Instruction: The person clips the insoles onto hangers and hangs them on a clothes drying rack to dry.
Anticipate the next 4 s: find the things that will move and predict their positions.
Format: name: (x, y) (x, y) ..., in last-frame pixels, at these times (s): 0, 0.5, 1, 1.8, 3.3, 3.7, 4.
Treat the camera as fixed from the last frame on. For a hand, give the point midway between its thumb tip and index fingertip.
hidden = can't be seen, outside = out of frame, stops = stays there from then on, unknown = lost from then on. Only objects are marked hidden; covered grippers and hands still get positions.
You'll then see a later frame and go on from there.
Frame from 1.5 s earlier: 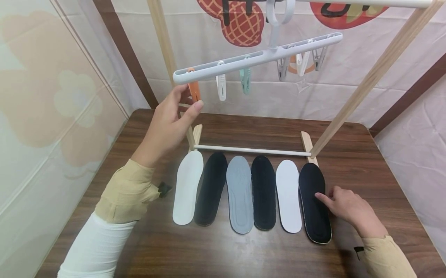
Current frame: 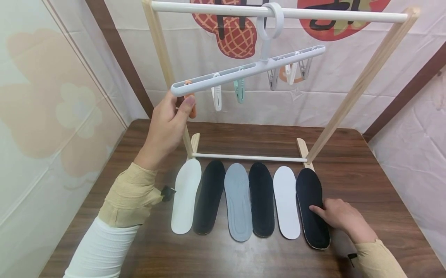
black insole: (313, 208) (313, 205) (311, 196) (300, 192) (276, 187) (271, 188) (265, 187)
right hand: (308, 211) (308, 205) (308, 198) (298, 193) (275, 190) (270, 190) (262, 190)

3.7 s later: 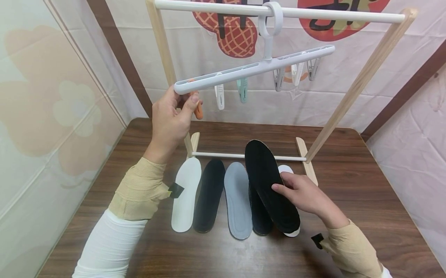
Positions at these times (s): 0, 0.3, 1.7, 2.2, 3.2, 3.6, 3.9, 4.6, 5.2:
black insole: (270, 186) (265, 185) (242, 178) (238, 177) (229, 174) (225, 171) (223, 170) (220, 167) (217, 164)
right hand: (270, 188) (262, 189) (240, 181) (233, 179) (225, 177) (222, 175) (220, 174) (218, 172) (218, 170)

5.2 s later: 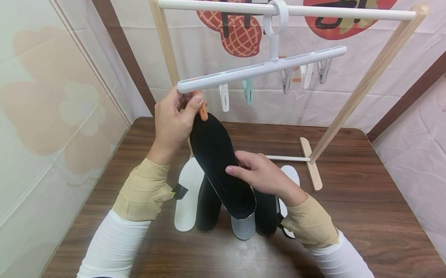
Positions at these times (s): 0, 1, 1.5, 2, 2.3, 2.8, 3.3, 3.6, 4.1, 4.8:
black insole: (221, 165) (221, 165) (221, 165) (219, 165) (218, 165) (216, 163) (214, 161) (211, 158) (210, 155) (205, 148)
right hand: (222, 171) (221, 170) (220, 171) (218, 171) (218, 172) (214, 171) (216, 175) (218, 177) (223, 178) (231, 182)

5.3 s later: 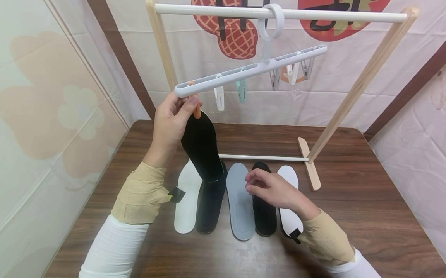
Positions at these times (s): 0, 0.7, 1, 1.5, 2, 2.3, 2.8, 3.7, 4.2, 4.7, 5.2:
white insole: (289, 178) (289, 178) (289, 178) (289, 178) (289, 178) (289, 178) (289, 178) (289, 178) (288, 201) stops
right hand: (236, 185) (247, 194) (254, 196) (261, 198) (266, 201) (271, 202) (277, 203) (285, 203) (286, 205) stops

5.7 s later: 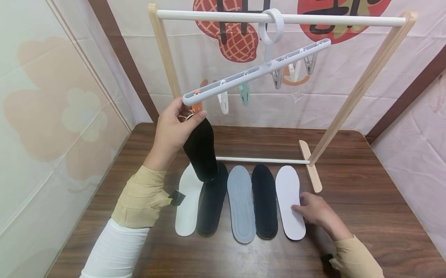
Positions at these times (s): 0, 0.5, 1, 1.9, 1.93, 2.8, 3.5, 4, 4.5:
left hand: (193, 106) (193, 108) (182, 116) (198, 124) (198, 124) (208, 118) (212, 111) (212, 100) (215, 94)

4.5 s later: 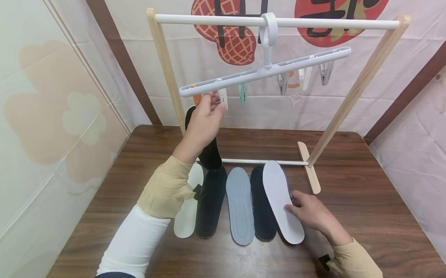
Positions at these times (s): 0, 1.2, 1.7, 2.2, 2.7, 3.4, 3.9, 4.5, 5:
white insole: (282, 202) (279, 201) (277, 200) (277, 200) (274, 199) (269, 197) (264, 194) (258, 192) (256, 191)
right hand: (277, 206) (274, 205) (273, 204) (273, 205) (270, 203) (266, 201) (261, 198) (256, 197) (253, 196)

